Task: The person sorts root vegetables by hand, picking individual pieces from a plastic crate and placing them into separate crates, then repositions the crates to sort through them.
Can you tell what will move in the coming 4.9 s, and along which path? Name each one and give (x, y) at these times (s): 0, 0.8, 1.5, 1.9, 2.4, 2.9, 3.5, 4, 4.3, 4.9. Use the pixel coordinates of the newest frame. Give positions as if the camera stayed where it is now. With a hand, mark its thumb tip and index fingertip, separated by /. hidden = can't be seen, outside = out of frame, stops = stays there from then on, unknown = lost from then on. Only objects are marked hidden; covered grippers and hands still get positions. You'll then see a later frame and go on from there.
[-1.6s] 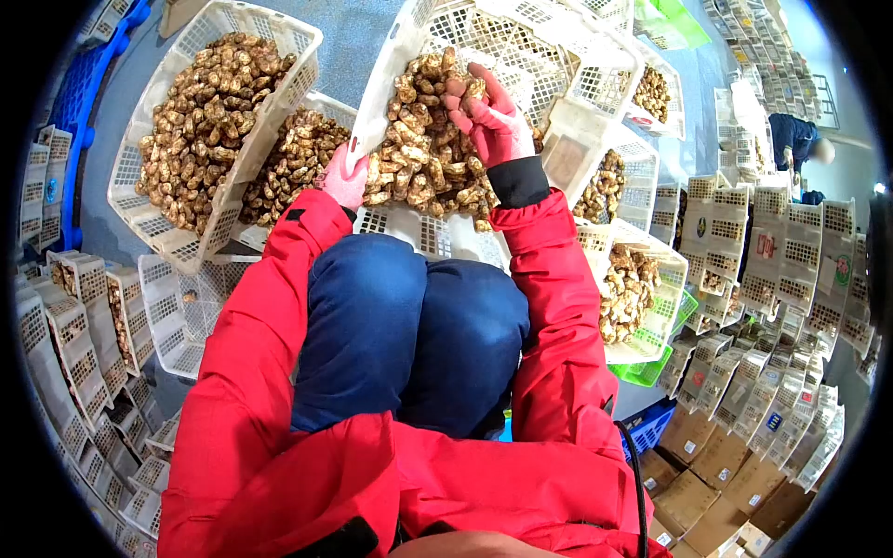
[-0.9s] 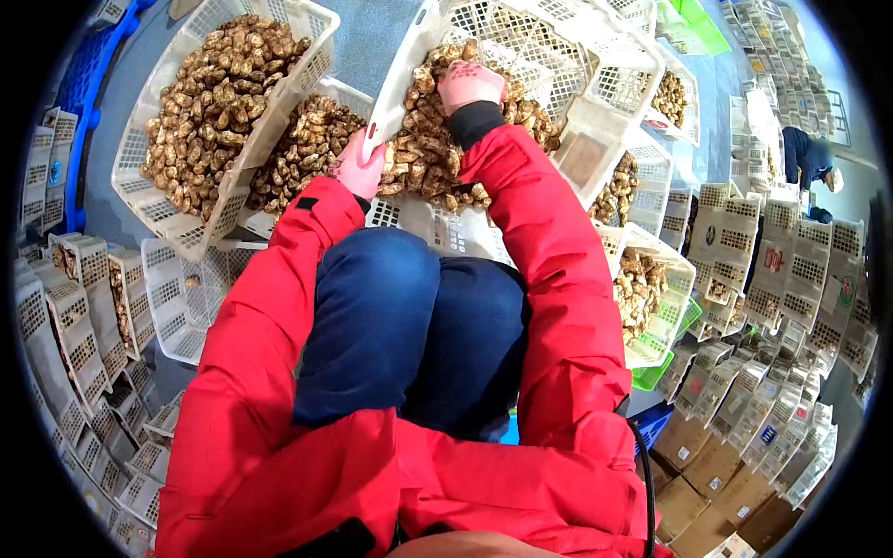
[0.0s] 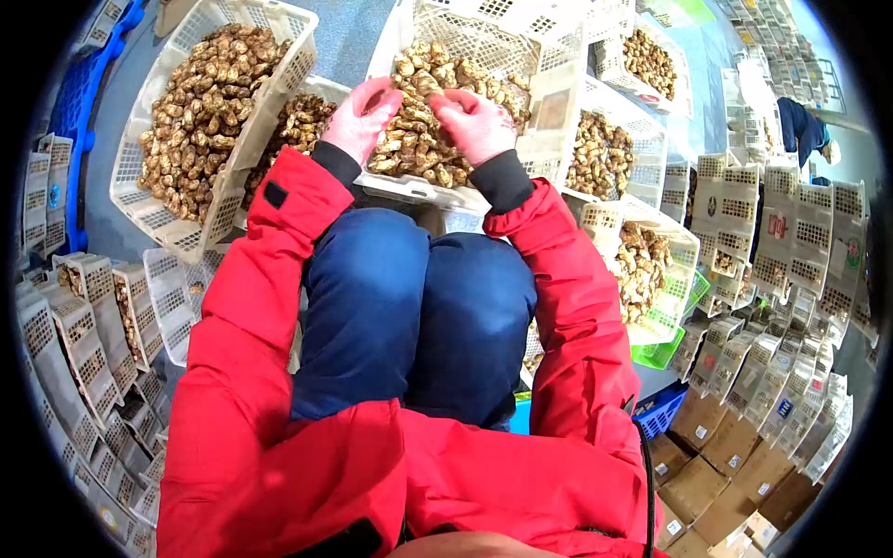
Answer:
white plastic crate of root vegetables: (474, 100) (474, 100) (474, 100) (474, 100) (474, 100) (474, 100) (463, 83) stops
handful of brown root vegetables: hidden (430, 98) (383, 95) (350, 115) (328, 125) (494, 63) (459, 49) (469, 66) (463, 64) (453, 63)
left hand: (389, 105)/(386, 82) (284, 151)/(283, 139) (248, 143)/(261, 111) (211, 141)/(281, 68) (213, 134)/(275, 78) (270, 140)/(292, 122) (373, 155)/(370, 135) (371, 149)/(366, 144) stops
right hand: (435, 103)/(438, 103) (452, 99)/(437, 64) (381, 110)/(389, 63) (328, 135)/(334, 94) (348, 114)/(343, 80) (508, 72)/(523, 41) (458, 58)/(471, 31) (474, 67)/(485, 47) (462, 68)/(470, 48) (454, 70)/(457, 48)

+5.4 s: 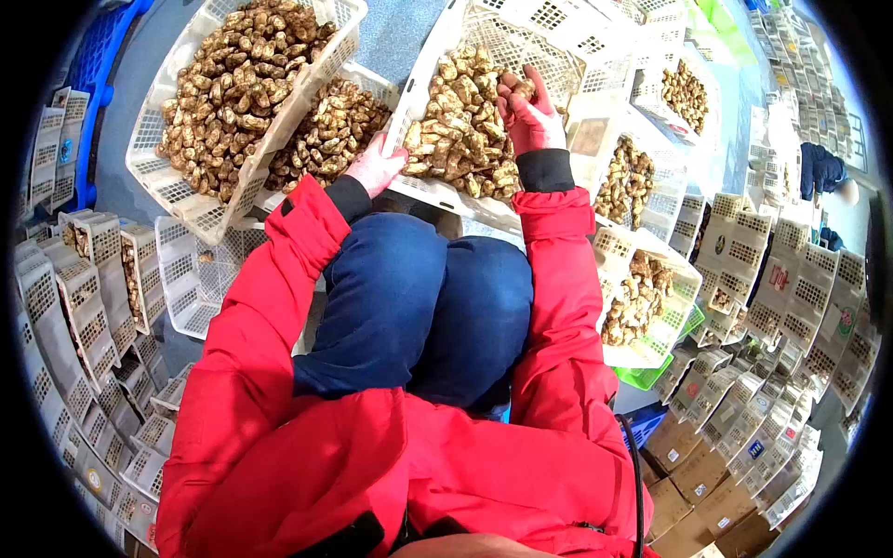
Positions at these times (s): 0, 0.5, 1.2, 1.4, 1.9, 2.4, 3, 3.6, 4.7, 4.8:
handful of brown root vegetables: (518, 88) (513, 88) (516, 107) (518, 91) hidden hidden hidden hidden hidden hidden
knobbly tan root vegetable: hidden hidden hidden hidden hidden hidden hidden (486, 66) (426, 94) (436, 94)
left hand: (407, 153)/(406, 144) (407, 153)/(404, 137) (397, 134)/(409, 120) (381, 141)/(391, 131) (411, 148)/(393, 118) (408, 142)/(393, 121) (193, 148)/(190, 133) (202, 146)/(198, 140) (189, 157)/(187, 137) (189, 152)/(189, 134)
right hand: (519, 96)/(526, 69) (516, 95)/(518, 74) (517, 117)/(523, 76) (516, 96)/(533, 72) (495, 55)/(491, 46) (478, 66)/(473, 59) (477, 62)/(482, 48) (507, 73)/(500, 52) (434, 97)/(427, 75) (444, 97)/(438, 77)

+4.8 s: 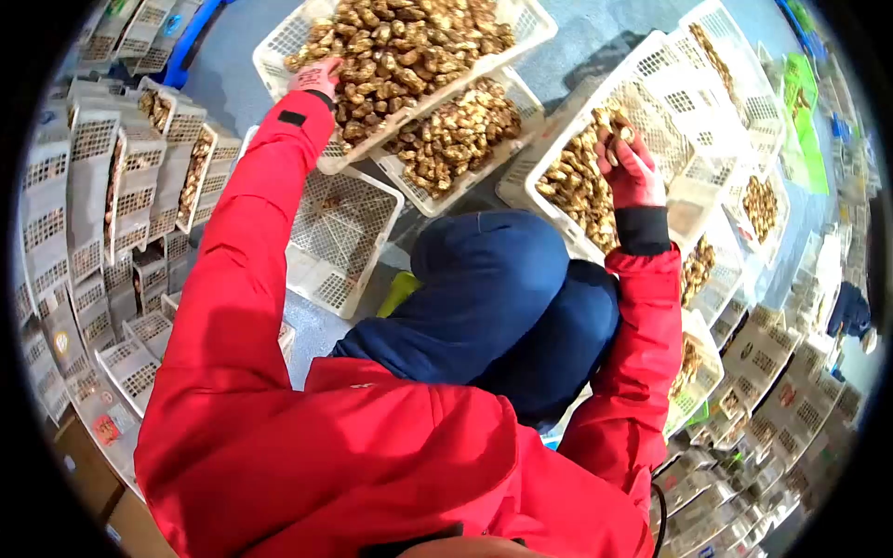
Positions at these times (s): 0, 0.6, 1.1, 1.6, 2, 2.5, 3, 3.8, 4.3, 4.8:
white plastic crate of root vegetables: (628, 151) (628, 151) (628, 151) (628, 151) (628, 151) (630, 171) stops
knobbly tan root vegetable: (617, 137) (633, 146) (600, 152) (612, 149) hidden hidden hidden hidden hidden hidden
left hand: (331, 76)/(336, 60) (477, 144)/(477, 112) (536, 162)/(538, 131) (601, 131)/(613, 135) (613, 211)/(619, 192) (570, 173)/(566, 152) (557, 168)/(556, 148) stops
right hand: (625, 143)/(620, 123) (641, 166)/(637, 130) (607, 174)/(600, 134) (604, 168)/(615, 133) (595, 400)/(604, 383) (679, 243)/(677, 227) (618, 109)/(614, 108) (640, 113)/(639, 90) (623, 140)/(623, 135) (658, 153)/(644, 131)

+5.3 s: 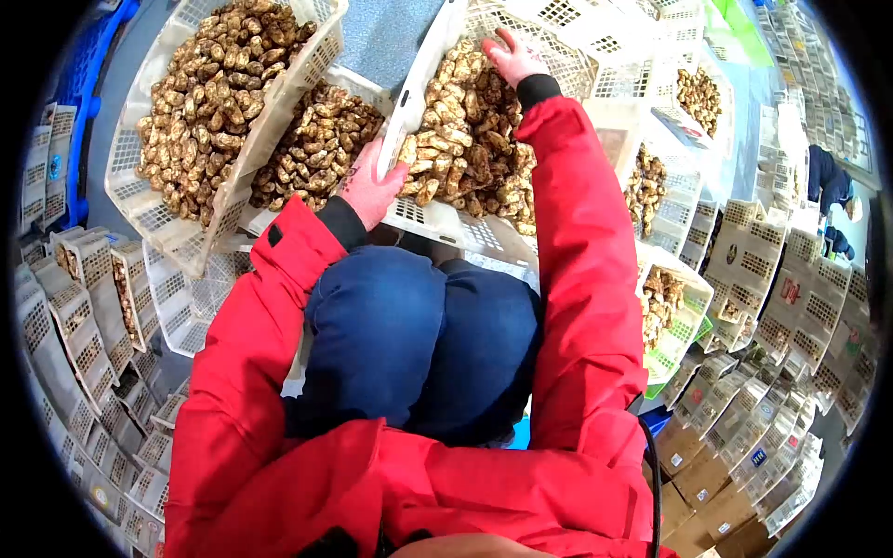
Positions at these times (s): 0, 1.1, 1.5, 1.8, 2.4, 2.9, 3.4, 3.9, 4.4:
elongated brown root vegetable: hidden hidden hidden hidden hidden (527, 93) (515, 117) hidden hidden
right hand: (486, 46)/(497, 32) (543, 141)/(533, 121) (524, 95)/(543, 88) (508, 99)/(506, 99) (475, 111)/(473, 98) (545, 93)/(533, 75) (533, 123)/(515, 92) (503, 110)/(501, 94) (564, 77)/(549, 58)

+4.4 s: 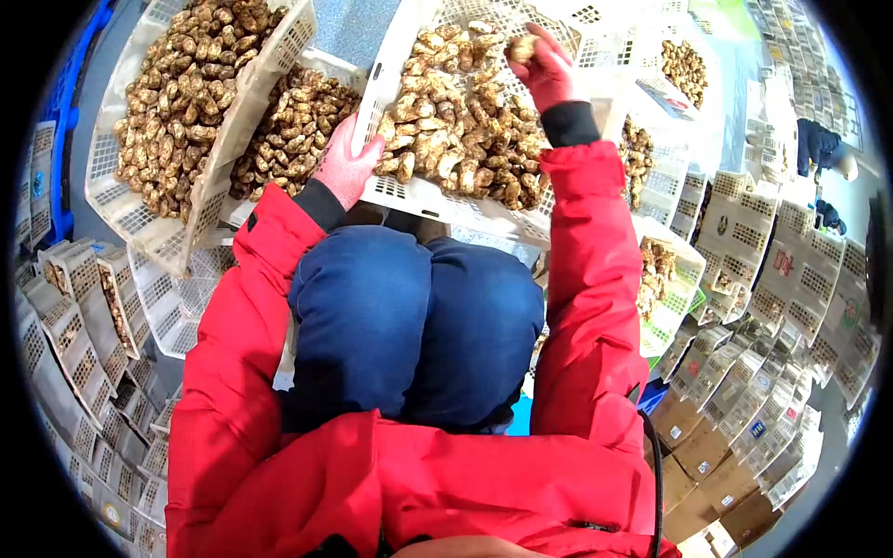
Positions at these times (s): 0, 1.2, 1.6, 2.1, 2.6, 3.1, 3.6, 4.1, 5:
white plastic crate of root vegetables: (488, 100) (490, 99) (495, 101) (491, 101) (494, 99) (500, 79) outside outside outside
slender pale root vegetable: hidden (559, 33) (587, 89) hidden hidden hidden hidden hidden hidden
left hand: (379, 141)/(376, 118) (381, 141)/(378, 120) (380, 139)/(377, 122) (379, 138)/(376, 119) (379, 139)/(376, 123) (358, 144)/(362, 124) outside outside outside
right hand: (545, 44)/(529, 26) (580, 43)/(575, 18) (604, 101)/(597, 59) (516, 103)/(526, 85) (586, 112)/(598, 85) (586, 223)/(590, 210) (700, 189)/(682, 150) (590, 250)/(581, 235) (592, 356)/(585, 339)

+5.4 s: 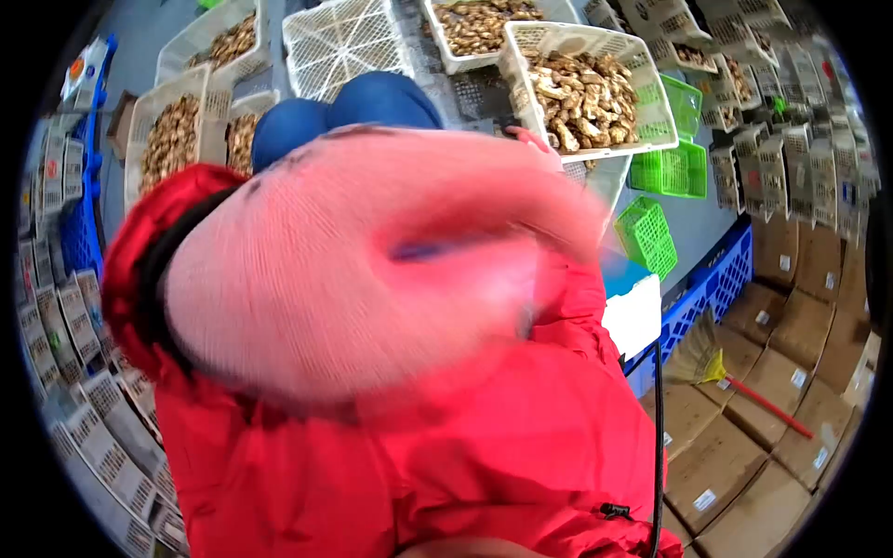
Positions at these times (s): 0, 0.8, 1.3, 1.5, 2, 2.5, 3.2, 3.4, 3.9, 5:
left hand: (556, 292)/(582, 271) (197, 144)/(216, 135) (194, 143)/(211, 137) (194, 147)/(213, 137) (193, 156)/(213, 145) (201, 203)/(208, 203) (217, 236)/(218, 230) (215, 230)/(217, 223) (218, 222)/(220, 217) (206, 189)/(217, 190)
right hand: (522, 135)/(510, 130) (466, 153)/(472, 148) (505, 142)/(518, 143) (511, 146)/(518, 145) (479, 119)/(479, 120) (408, 36)/(417, 25) (401, 36)/(405, 30) (403, 34)/(405, 28) (402, 15)/(413, 1) outside

